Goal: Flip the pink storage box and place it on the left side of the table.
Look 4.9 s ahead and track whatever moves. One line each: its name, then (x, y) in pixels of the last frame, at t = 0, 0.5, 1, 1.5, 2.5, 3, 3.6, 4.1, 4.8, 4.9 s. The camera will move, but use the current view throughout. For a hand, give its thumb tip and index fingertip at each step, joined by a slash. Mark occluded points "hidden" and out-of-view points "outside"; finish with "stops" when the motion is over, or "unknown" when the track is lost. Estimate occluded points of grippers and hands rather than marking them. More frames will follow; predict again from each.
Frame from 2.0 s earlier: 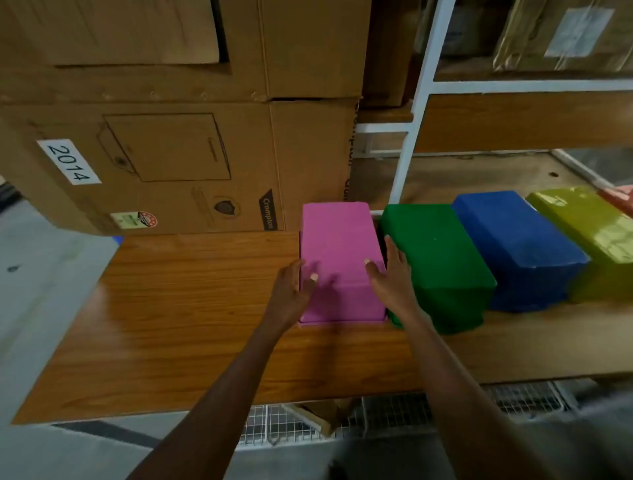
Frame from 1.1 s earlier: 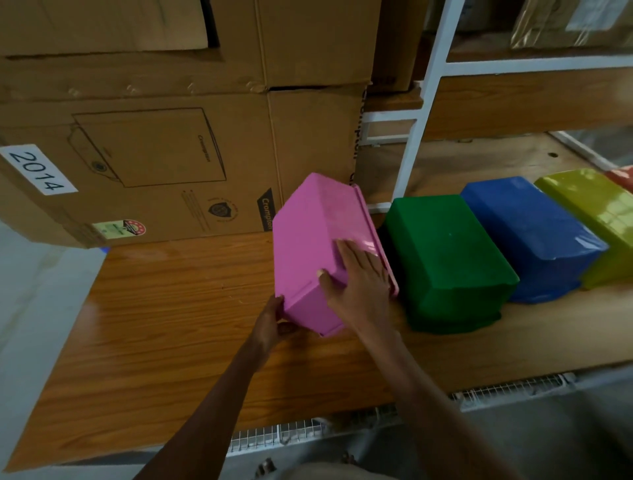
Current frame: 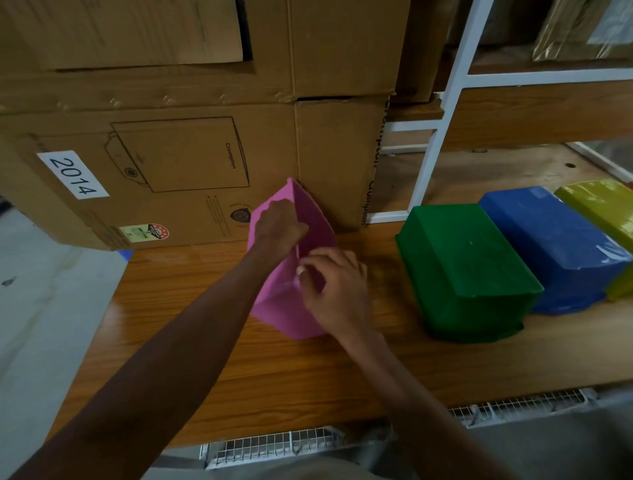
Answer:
pink plastic storage box: (292, 262) (301, 259) (238, 269) (143, 285) (138, 292) (136, 293) (136, 293) (135, 295) (123, 296) (123, 296)
left hand: (301, 225)/(291, 223) (244, 260)/(255, 263) (163, 268)/(174, 259) (37, 291)/(52, 273) (36, 300)/(52, 280) (37, 300)/(55, 281) (38, 303)/(56, 284) (35, 304)/(53, 285) (95, 257)/(109, 245) (139, 261)/(154, 250)
right hand: (305, 270)/(303, 262) (349, 257)/(343, 255) (279, 264)/(279, 256) (162, 279)/(176, 271) (152, 281)/(167, 271) (148, 281)/(166, 271) (148, 284)/(164, 273) (146, 283)/(164, 273) (193, 268)/(201, 255) (230, 269)/(235, 258)

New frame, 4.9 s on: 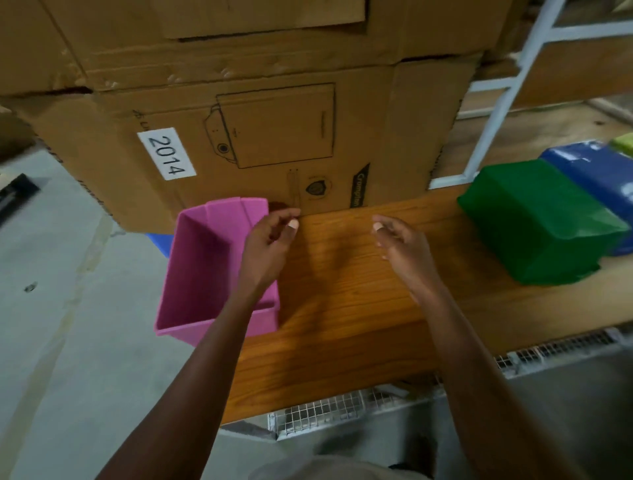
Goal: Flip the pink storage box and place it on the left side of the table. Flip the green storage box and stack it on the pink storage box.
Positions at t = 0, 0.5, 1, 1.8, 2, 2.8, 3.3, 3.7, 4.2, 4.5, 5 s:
green plastic storage box: (539, 220) (539, 220) (537, 222) (490, 206) (487, 208) (450, 222) (436, 233) (421, 229) (368, 217) (316, 222) (236, 229)
left hand: (292, 222)/(298, 212) (470, 232)/(474, 228) (554, 221)/(529, 210) (475, 179)/(471, 181) (522, 168)/(504, 171) (442, 197)/(422, 189) (409, 224)/(404, 212) (390, 223)/(383, 209) (312, 213)/(315, 202) (238, 214)/(259, 212) (139, 227)/(156, 211)
right hand: (378, 223)/(373, 214) (542, 223)/(531, 220) (599, 214)/(614, 212) (495, 226)/(495, 216) (484, 233)/(484, 220) (502, 209)/(495, 205) (488, 218)/(475, 222) (476, 203)/(466, 207) (434, 181)/(418, 187) (385, 185)/(371, 188) (302, 186)/(297, 186)

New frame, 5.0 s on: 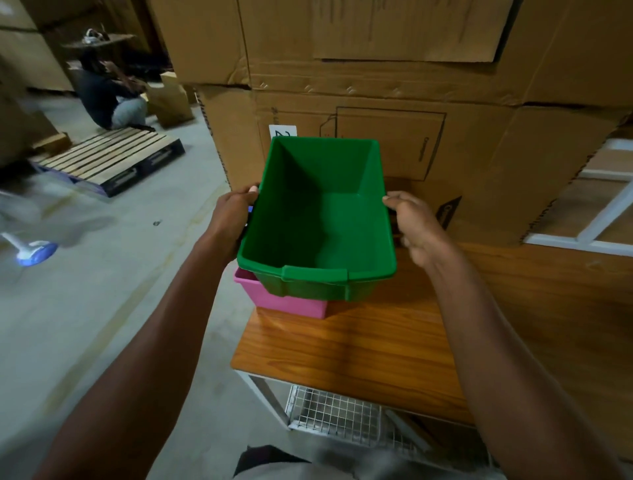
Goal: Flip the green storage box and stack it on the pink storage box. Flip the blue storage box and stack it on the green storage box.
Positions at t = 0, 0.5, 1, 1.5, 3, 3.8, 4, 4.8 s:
green plastic storage box: (319, 218) (294, 212) (301, 223) (302, 236) (303, 229) stops
left hand: (254, 193)/(267, 185) (229, 183)/(246, 179) (241, 199)/(257, 197) (245, 214)/(259, 208) (254, 204)/(258, 201) (476, 296)/(487, 304) (519, 320)/(531, 329) outside
right hand: (386, 197)/(382, 197) (345, 198)/(342, 196) (341, 207)/(338, 208) (337, 221)/(333, 223) (349, 222)/(350, 221) (557, 339)/(541, 338) (611, 361)/(596, 363) outside

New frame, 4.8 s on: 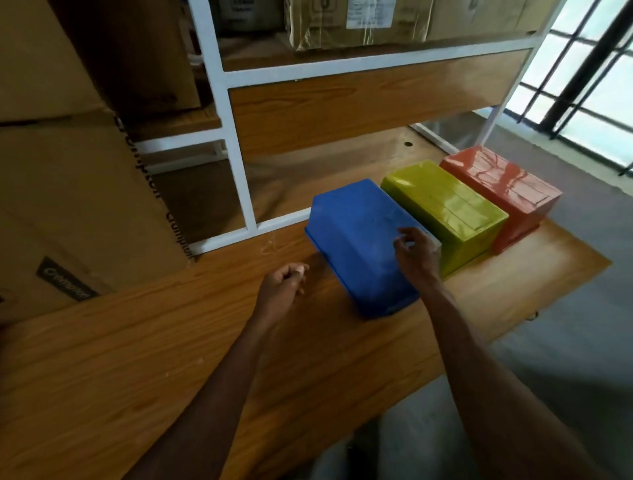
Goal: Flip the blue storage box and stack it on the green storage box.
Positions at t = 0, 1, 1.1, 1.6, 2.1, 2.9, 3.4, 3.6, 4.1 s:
blue plastic storage box: (368, 245) (360, 242) (356, 241) (334, 248) (306, 260) (264, 288) (263, 297) (253, 306) (134, 378)
left hand: (298, 267)/(310, 266) (348, 276)/(334, 268) (327, 273)/(313, 258) (349, 203)/(338, 207) (328, 221)/(311, 217) (213, 288)/(206, 271) (205, 312)/(201, 291) (186, 328)/(190, 314) outside
right hand: (397, 239)/(398, 234) (398, 221)/(398, 210) (383, 222)/(380, 212) (312, 277)/(313, 254) (312, 284)/(310, 279) (307, 262)/(305, 273) (303, 261)/(300, 268) (295, 262)/(288, 267) (189, 317)/(180, 323)

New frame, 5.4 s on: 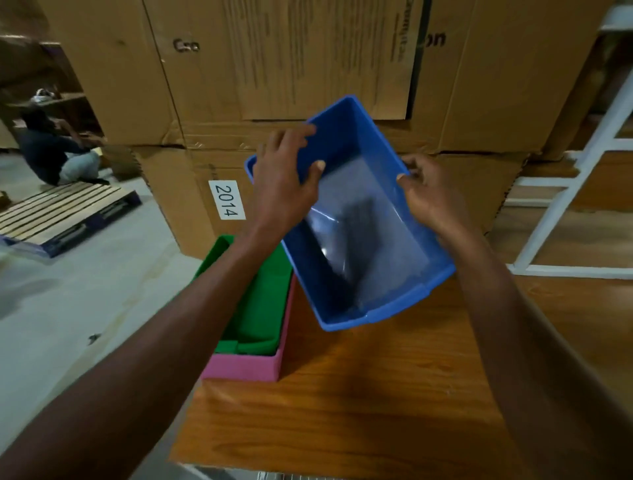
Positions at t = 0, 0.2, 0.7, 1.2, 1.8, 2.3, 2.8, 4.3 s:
blue plastic storage box: (354, 216) (313, 201) (264, 237) (223, 226) (200, 254) (208, 265) (214, 273) (218, 287)
left hand: (319, 166)/(311, 134) (334, 144)/(358, 104) (266, 160)/(272, 155) (200, 188)/(199, 195) (162, 223)/(171, 237) (168, 254)/(183, 259) (174, 257)/(187, 264) (355, 320)/(366, 329)
right hand: (399, 174)/(387, 164) (369, 141)/(362, 127) (308, 167)/(313, 139) (300, 203)/(310, 204) (278, 230)/(269, 235) (283, 247)/(263, 245) (282, 259)/(267, 265) (430, 358)/(419, 363)

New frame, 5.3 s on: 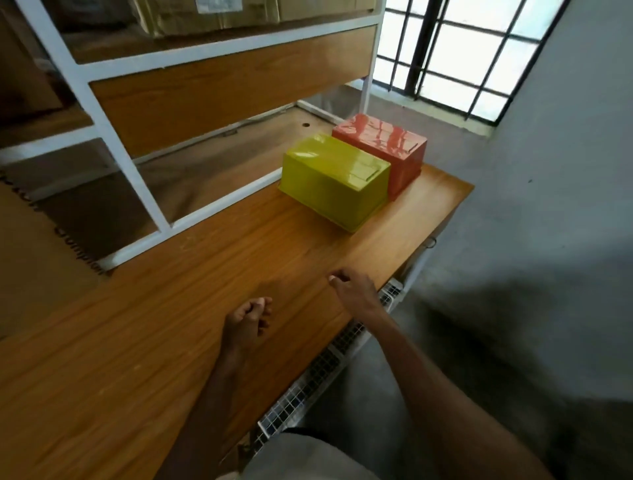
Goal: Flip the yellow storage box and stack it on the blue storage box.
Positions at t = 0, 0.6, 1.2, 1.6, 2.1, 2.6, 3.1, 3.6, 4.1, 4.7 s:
yellow plastic storage box: (334, 180) (334, 180) (341, 178) (329, 175) (308, 184) (296, 189) (277, 211) (267, 230) (263, 236) (177, 362)
left hand: (259, 302)/(271, 303) (320, 194)/(327, 196) (354, 179)/(336, 185) (333, 202)/(323, 203) (297, 140)/(296, 144) (321, 153)/(294, 156) (263, 186)/(247, 184) (240, 227)/(224, 223) (237, 252)/(227, 250) (118, 453)/(122, 429)
right hand: (332, 275)/(329, 275) (369, 164)/(365, 160) (371, 161)/(370, 161) (360, 144)/(355, 142) (321, 198)/(308, 193) (329, 195)/(323, 190) (318, 184)/(310, 183) (304, 192)/(296, 196) (303, 191)/(291, 195) (212, 284)/(199, 293)

